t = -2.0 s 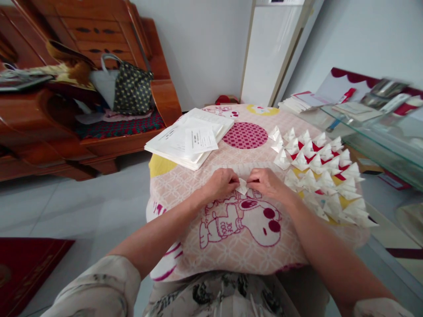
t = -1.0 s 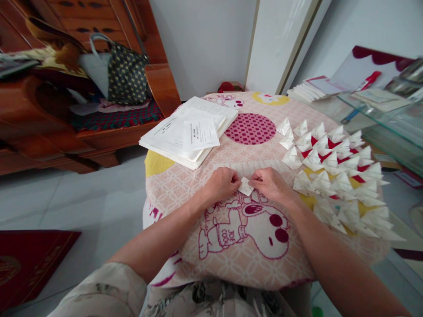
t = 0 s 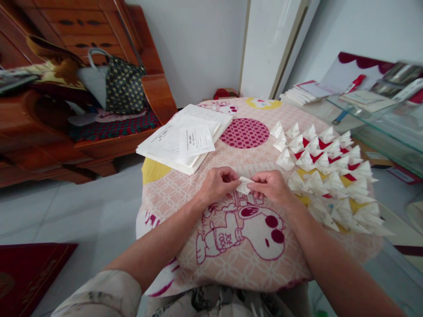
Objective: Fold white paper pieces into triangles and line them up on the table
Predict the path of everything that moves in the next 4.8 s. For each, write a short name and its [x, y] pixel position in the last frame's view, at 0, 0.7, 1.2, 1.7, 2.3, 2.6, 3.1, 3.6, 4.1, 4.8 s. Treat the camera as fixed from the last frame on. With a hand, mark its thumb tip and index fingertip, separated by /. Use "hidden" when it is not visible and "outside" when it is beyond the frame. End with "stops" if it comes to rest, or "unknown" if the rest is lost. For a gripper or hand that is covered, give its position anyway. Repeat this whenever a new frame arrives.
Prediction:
right hand: [246, 185]/[249, 190] [250, 183]/[250, 190] [250, 183]/[250, 192] [248, 181]/[245, 177] [246, 184]/[250, 183] [246, 183]/[248, 186] [245, 182]/[248, 186] [243, 181]/[247, 186] [245, 177]/[248, 186] [242, 184]/[244, 191]

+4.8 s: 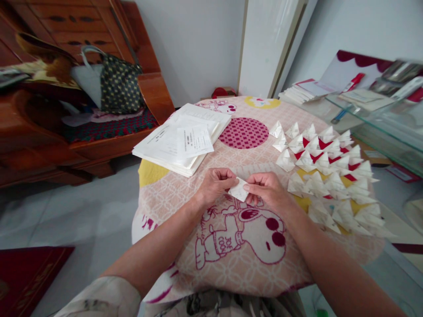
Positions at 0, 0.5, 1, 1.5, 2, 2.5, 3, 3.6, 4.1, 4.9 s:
small folded white paper: [239, 189] [241, 191] [245, 185] [243, 191] [247, 192] [247, 179] [237, 189] stops
left hand: [241, 181]/[235, 184] [243, 183]/[239, 186] [242, 189]/[242, 189] [247, 191]/[242, 192] [247, 187]/[240, 189] [243, 183]/[240, 184] [230, 188]/[231, 195] [234, 196]/[233, 200] [233, 185]/[229, 194] [232, 186]/[227, 190]
right hand: [242, 187]/[244, 193] [243, 186]/[248, 192] [247, 181]/[250, 188] [243, 186]/[248, 193] [244, 184]/[249, 187] [246, 184]/[259, 193] [245, 191]/[242, 196] [245, 195]/[244, 202] [239, 187]/[248, 195] [244, 186]/[247, 191]

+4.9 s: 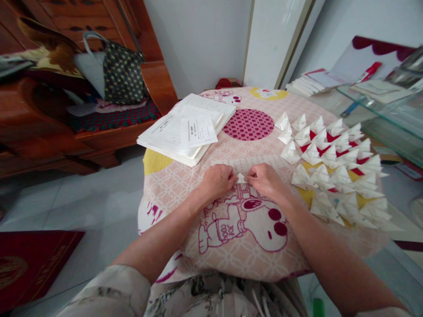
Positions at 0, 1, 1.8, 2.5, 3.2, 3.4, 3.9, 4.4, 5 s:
left hand: [235, 177]/[230, 181] [237, 179]/[235, 179] [238, 180]/[238, 175] [240, 169]/[236, 177] [243, 170]/[238, 178] [244, 173]/[238, 182] [242, 169]/[240, 183] [242, 186]/[241, 191] [244, 172]/[243, 186]
right hand: [246, 178]/[250, 182] [246, 180]/[248, 182] [246, 181]/[248, 183] [247, 170]/[248, 181] [247, 172]/[249, 183] [245, 175]/[251, 187] [249, 175]/[253, 185] [251, 177]/[255, 185] [252, 174]/[259, 184]

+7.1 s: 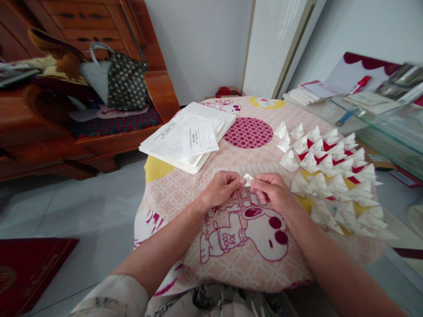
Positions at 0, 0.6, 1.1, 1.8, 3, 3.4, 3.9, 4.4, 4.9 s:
small folded white paper: [248, 180] [249, 179] [244, 178] [239, 187] [240, 184] [238, 185] [236, 185] stops
left hand: [248, 180]/[239, 193] [249, 182]/[240, 193] [248, 180]/[240, 190] [232, 175]/[234, 175] [239, 183]/[238, 182] [231, 181]/[232, 181] [227, 183]/[227, 182] [225, 182]/[224, 182] [229, 185]/[227, 183]
right hand: [251, 182]/[253, 192] [251, 182]/[253, 192] [248, 183]/[253, 196] [254, 184]/[249, 182] [244, 182]/[242, 187] [247, 183]/[246, 187] [244, 183]/[246, 189] [243, 184]/[240, 183] [242, 186]/[240, 188]

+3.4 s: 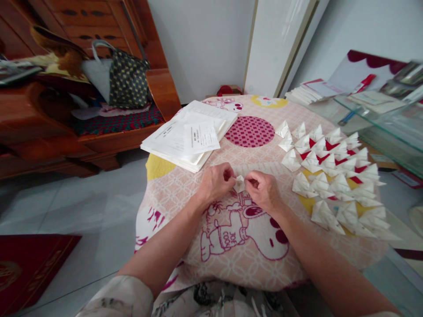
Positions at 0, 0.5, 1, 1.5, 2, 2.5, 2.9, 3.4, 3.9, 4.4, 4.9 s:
left hand: [232, 180]/[233, 180] [228, 181]/[228, 181] [226, 181]/[225, 180] [230, 183]/[228, 181] [239, 183]/[240, 176] [234, 184]/[240, 173] [239, 179]/[239, 176] [233, 180]/[240, 175] [228, 179]/[236, 165] [231, 184]/[241, 177] [241, 183]/[243, 186]
right hand: [248, 182]/[247, 186] [246, 182]/[247, 188] [244, 183]/[241, 182] [243, 185]/[241, 187] [248, 181]/[244, 182] [249, 180]/[245, 182] [248, 181]/[244, 182] [248, 181]/[246, 183] [247, 183]/[242, 184] [245, 184]/[240, 177] [248, 182]/[247, 178]

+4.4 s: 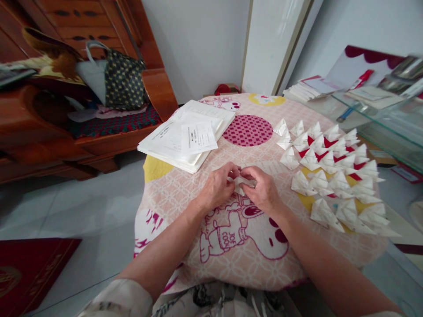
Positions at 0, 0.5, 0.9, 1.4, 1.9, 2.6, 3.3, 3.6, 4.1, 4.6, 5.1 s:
small folded white paper: [241, 184] [245, 181] [248, 184] [246, 184] [248, 184] [242, 182] [241, 178] [244, 172] [251, 164] [251, 163] [258, 160]
left hand: [229, 184]/[239, 177] [239, 183]/[242, 185] [238, 184]/[241, 187] [238, 183]/[240, 187] [238, 183]/[241, 186] [235, 172]/[239, 170] [228, 168]/[231, 168] [228, 168]/[230, 169] [227, 169]/[230, 170] stops
right hand: [243, 184]/[239, 176] [246, 181]/[246, 177] [252, 184]/[247, 177] [257, 184]/[251, 185] [257, 184]/[251, 181] [252, 182]/[249, 175] [257, 181]/[249, 178] [257, 179]/[252, 179] [261, 171]/[256, 172] [262, 172]/[257, 173] [269, 170]/[264, 171]

